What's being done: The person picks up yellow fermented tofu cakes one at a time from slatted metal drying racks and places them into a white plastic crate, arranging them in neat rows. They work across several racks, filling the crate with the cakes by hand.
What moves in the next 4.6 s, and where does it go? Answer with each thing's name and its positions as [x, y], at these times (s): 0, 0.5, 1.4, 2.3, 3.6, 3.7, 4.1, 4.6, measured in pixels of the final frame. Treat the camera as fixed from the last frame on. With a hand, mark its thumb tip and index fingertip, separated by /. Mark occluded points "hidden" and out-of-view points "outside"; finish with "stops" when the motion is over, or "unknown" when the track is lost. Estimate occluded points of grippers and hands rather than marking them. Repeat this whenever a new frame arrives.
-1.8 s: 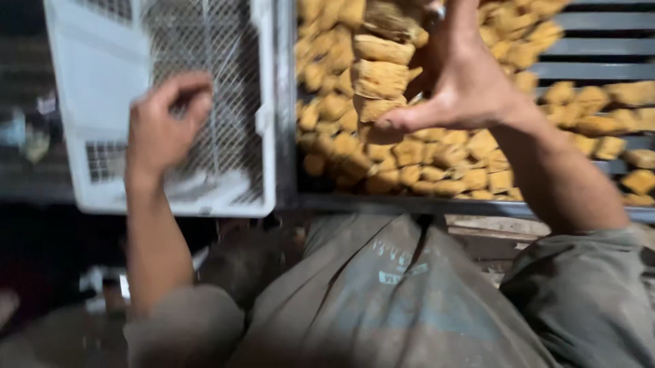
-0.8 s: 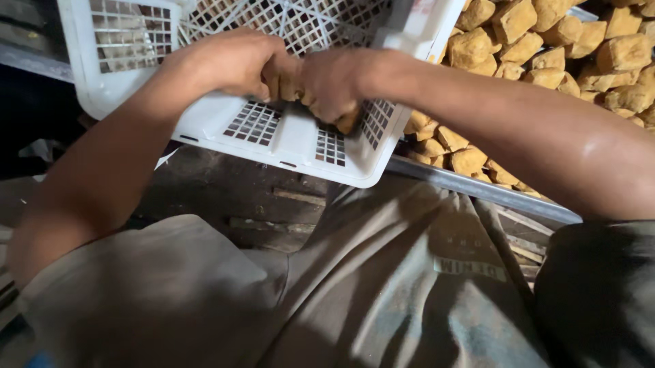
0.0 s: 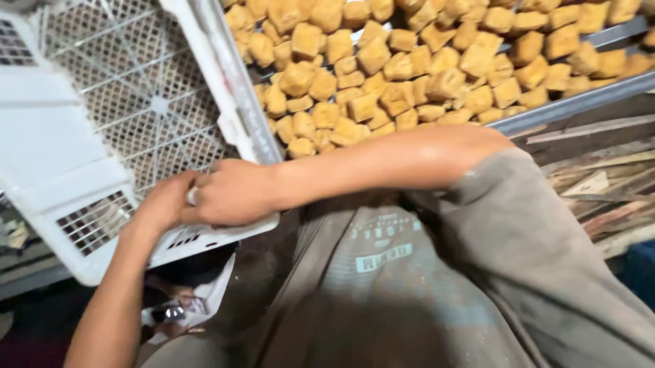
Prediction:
row of yellow tofu cakes: [229, 187] [215, 189] stops
row of yellow tofu cakes: hidden [451, 19] [411, 15] [375, 46] [365, 12] [359, 30] [344, 48] outside
left hand: [202, 209]/[199, 183] [188, 212]/[164, 179] [151, 209]/[140, 200] [165, 203]/[155, 198] [172, 194]/[158, 186] [173, 196]/[159, 190] [166, 203]/[154, 195] [169, 206]/[163, 199]
right hand: [214, 213]/[201, 211] [443, 41]/[455, 14] [405, 39]/[414, 7] [362, 64]/[382, 27] [374, 46]/outside [360, 68]/[353, 20] [355, 87]/[339, 39] [357, 29]/outside

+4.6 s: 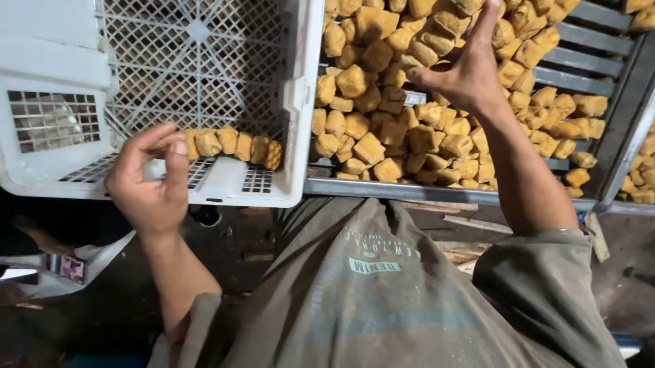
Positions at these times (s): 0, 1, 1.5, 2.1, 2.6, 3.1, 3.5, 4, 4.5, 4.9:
row of yellow tofu cakes: [442, 31] [407, 36] [418, 58] [439, 62] [187, 87] [101, 127] [111, 138] [117, 138] stops
left hand: [178, 142]/[170, 132] [42, 123]/[37, 108] [42, 143]/[34, 129] [42, 140]/[41, 130] [41, 120]/[41, 110] outside/[6, 127] [10, 126]/[7, 116] [22, 116]/[19, 104] [218, 156]/[210, 120] [182, 154]/[177, 141]
right hand: [413, 74]/outside [407, 87]/[423, 33] [410, 80]/[451, 32] [408, 83]/[487, 49] [233, 132]/outside [148, 136]/[107, 95] [167, 146]/[108, 129] [140, 140]/[122, 109] [251, 142]/[264, 135] [219, 154]/[220, 147]

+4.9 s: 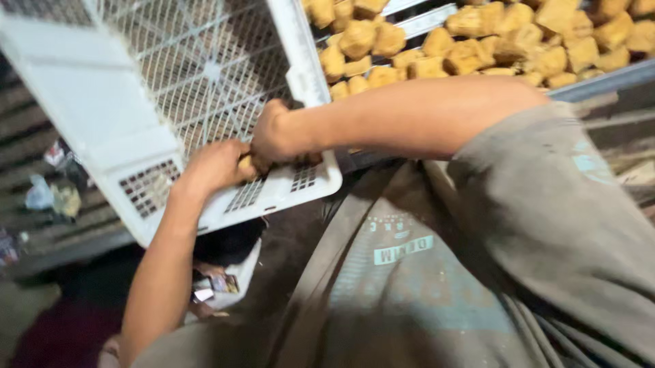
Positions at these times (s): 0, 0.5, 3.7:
left hand: [254, 171]/[247, 161] [259, 170]/[234, 136] [253, 138]/[233, 107]

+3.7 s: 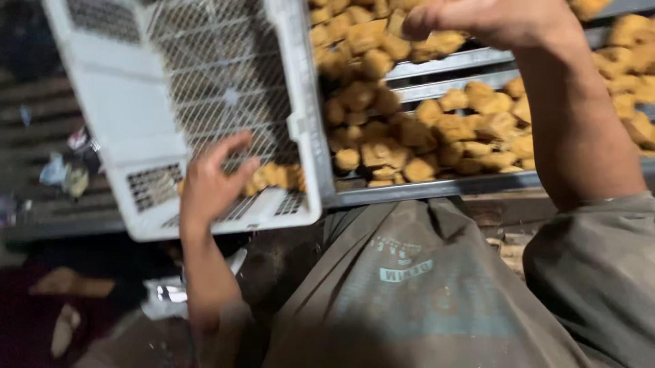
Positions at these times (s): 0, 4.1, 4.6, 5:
row of yellow tofu cakes: [420, 12] [264, 157] [267, 155] [271, 152]
left hand: [256, 163]/[245, 133] [257, 167]/[234, 147] [261, 163]/[239, 144] [269, 163]/[248, 142]

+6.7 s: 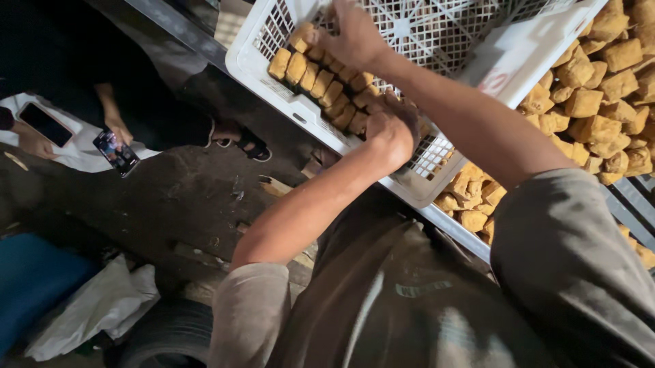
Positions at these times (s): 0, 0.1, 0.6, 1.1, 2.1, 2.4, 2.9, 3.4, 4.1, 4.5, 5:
bunch of yellow tofu cakes: hidden hidden hidden hidden [539, 237] [539, 218] [568, 204] [587, 190] [615, 169] [602, 166] [589, 157]
left hand: [408, 126]/[404, 105] [407, 130]/[403, 110] [377, 127]/[375, 101] [292, 79]/[296, 48] [367, 14]/outside [356, 13]/outside [353, 11]/outside [374, 23]/[374, 7] [386, 36]/[388, 18] [414, 24]/outside outside
right hand: [305, 37]/[326, 32] [297, 39]/[313, 31] [292, 45]/outside [574, 200]/[566, 192] [521, 245]/[550, 240] [521, 225]/[556, 225] [536, 206]/[581, 213] unknown

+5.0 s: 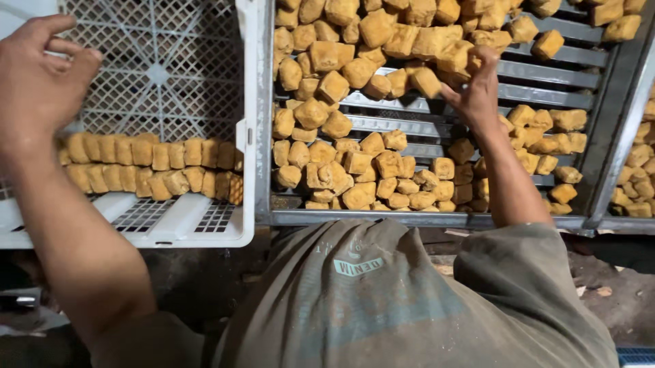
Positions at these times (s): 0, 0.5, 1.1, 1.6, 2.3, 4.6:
bunch of yellow tofu cakes: [450, 56] [444, 91] hidden hidden hidden hidden
small stack of yellow tofu cakes: hidden hidden [451, 119] [469, 114] [426, 115] hidden
left hand: [93, 61]/[69, 30] [108, 75]/[89, 45] [114, 87]/[95, 58] [114, 92]/[96, 59] [126, 94]/[107, 61] [201, 115]/[193, 83]
right hand: [435, 83]/[473, 53] [451, 106]/[471, 88] [446, 144]/[459, 127] [461, 118]/[484, 114] [418, 123]/[442, 113] unknown

